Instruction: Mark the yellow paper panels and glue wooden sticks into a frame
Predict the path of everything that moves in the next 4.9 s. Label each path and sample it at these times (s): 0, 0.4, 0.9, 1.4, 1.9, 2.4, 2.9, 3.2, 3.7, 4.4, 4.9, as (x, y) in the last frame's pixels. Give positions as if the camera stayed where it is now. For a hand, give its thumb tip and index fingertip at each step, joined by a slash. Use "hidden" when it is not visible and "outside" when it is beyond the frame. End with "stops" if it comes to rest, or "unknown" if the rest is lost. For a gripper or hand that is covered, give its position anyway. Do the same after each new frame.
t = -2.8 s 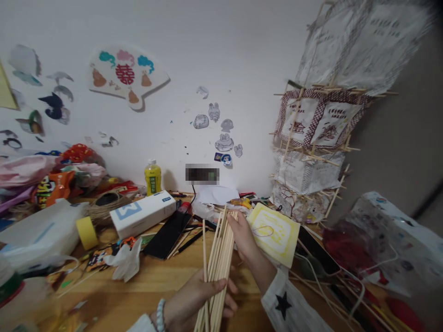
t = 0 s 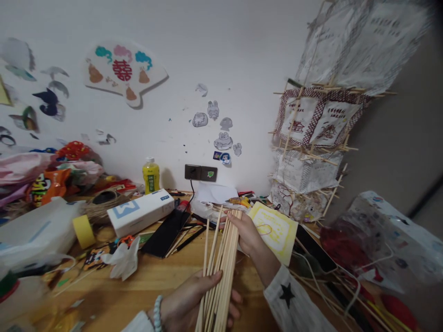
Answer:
bundle of wooden sticks: (221, 275) (220, 276) (219, 274) (218, 276) (215, 278) (213, 284) (213, 283) (214, 279) stops
left hand: (227, 269)/(237, 293) (223, 282)/(238, 316) (224, 274)/(236, 300) (228, 284)/(225, 296) (223, 265)/(234, 289) (219, 301)/(238, 297) (225, 287)/(236, 296) (227, 284)/(230, 286) (225, 281)/(231, 283) (228, 281)/(227, 282) (224, 277)/(231, 282)
right hand: (226, 213)/(225, 213) (227, 214)/(228, 213) (228, 211)/(228, 213) (223, 216)/(222, 214) (219, 219)/(219, 218) (210, 229)/(211, 226) (210, 230)/(211, 226) (217, 221)/(217, 219) (219, 220)/(216, 220) (218, 221)/(213, 221) (214, 227)/(212, 221)

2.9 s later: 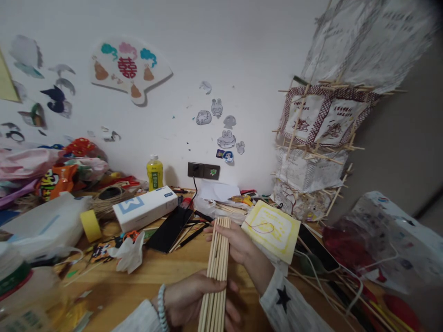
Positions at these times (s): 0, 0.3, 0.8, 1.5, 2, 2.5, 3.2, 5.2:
left hand: (228, 282)/(239, 291) (230, 279)/(233, 281) (228, 276)/(234, 278) (231, 276)/(230, 277) (228, 272)/(234, 277) (229, 275)/(235, 272) (231, 277)/(233, 273) (230, 277)/(230, 279)
right hand: (214, 226)/(215, 223) (221, 218)/(220, 216) (222, 217)/(219, 217) (222, 218)/(217, 217) (217, 223)/(215, 218) (220, 221)/(218, 216) (221, 221)/(216, 217) (219, 225)/(215, 221)

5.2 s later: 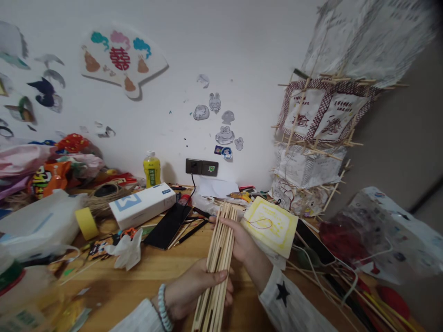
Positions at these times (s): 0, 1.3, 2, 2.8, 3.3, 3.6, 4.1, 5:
bundle of wooden sticks: (217, 267) (236, 268) (223, 268) (220, 262) (220, 264) (220, 263) (221, 263) (231, 264)
left hand: (229, 272)/(229, 274) (208, 266)/(205, 237) (212, 283)/(211, 255) (200, 265)/(208, 252) (215, 284)/(214, 288) (215, 284)/(215, 287) (215, 264)/(219, 251) (228, 196)/(224, 209)
right hand: (217, 221)/(214, 217) (210, 269)/(204, 253) (215, 290)/(217, 257) (227, 263)/(226, 263) (228, 261)/(227, 260) (229, 258)/(229, 259) (226, 248)/(224, 252) (238, 203)/(232, 206)

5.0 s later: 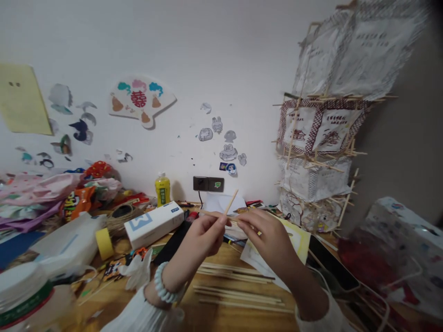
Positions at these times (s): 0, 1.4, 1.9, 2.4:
pair of wooden sticks: (226, 216) (204, 211) (203, 211) (191, 209)
left hand: (229, 215)/(227, 227) (198, 194)/(202, 215) (200, 195)/(196, 219) (190, 192)/(184, 214)
right hand: (240, 221)/(235, 224) (268, 210)/(265, 216) (270, 210)/(267, 217) (267, 213)/(266, 220)

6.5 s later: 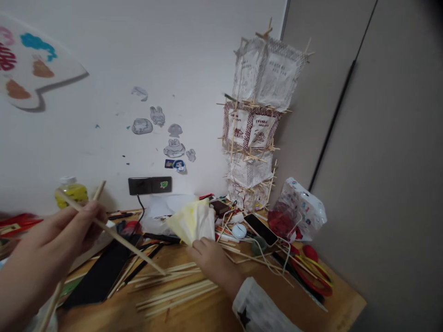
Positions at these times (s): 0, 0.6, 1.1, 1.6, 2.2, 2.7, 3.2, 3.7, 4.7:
pair of wooden sticks: hidden hidden (70, 232) (72, 233) (68, 236) (67, 235) (68, 237) (76, 239) (132, 323)
yellow paper panel: (188, 221) (167, 253) (189, 239) (186, 232) (191, 229) (231, 227) (242, 231) stops
stack of yellow and white paper panels: (203, 224) (198, 239) (227, 235) (235, 246) stops
yellow hot glue gun: hidden (207, 211) (207, 211) (207, 211) (207, 211) (207, 211) (201, 210) (193, 182) (156, 285)
right hand: (190, 255)/(189, 253) (218, 232)/(208, 232) (234, 223)/(229, 222) (188, 250)/(189, 238) (197, 224)/(195, 227) (243, 205)/(242, 203) (206, 211)/(210, 207) (202, 187)/(202, 185) (193, 261)/(182, 258)

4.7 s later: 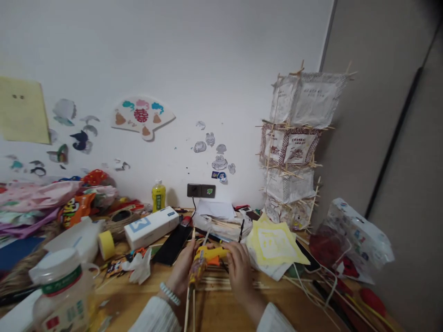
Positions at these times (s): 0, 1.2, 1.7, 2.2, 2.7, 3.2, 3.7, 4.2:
pair of wooden sticks: (190, 281) (195, 287) (201, 280) (174, 272) (176, 252) (198, 246) (216, 238) (229, 233)
yellow hot glue gun: (206, 259) (205, 304) (210, 302) (216, 267) (222, 221) (228, 221) stops
left hand: (202, 236)/(203, 248) (217, 251)/(208, 257) (217, 248)/(211, 261) (175, 231)/(176, 244) (186, 239)/(185, 258) (204, 254)/(203, 267) (209, 261)/(210, 271) (210, 260)/(214, 269)
right hand: (231, 253)/(223, 249) (220, 302)/(213, 298) (221, 302)/(215, 299) (227, 275)/(222, 266) (228, 233)/(224, 223) (216, 224)/(206, 224) (227, 208)/(226, 214) (246, 199)/(245, 205)

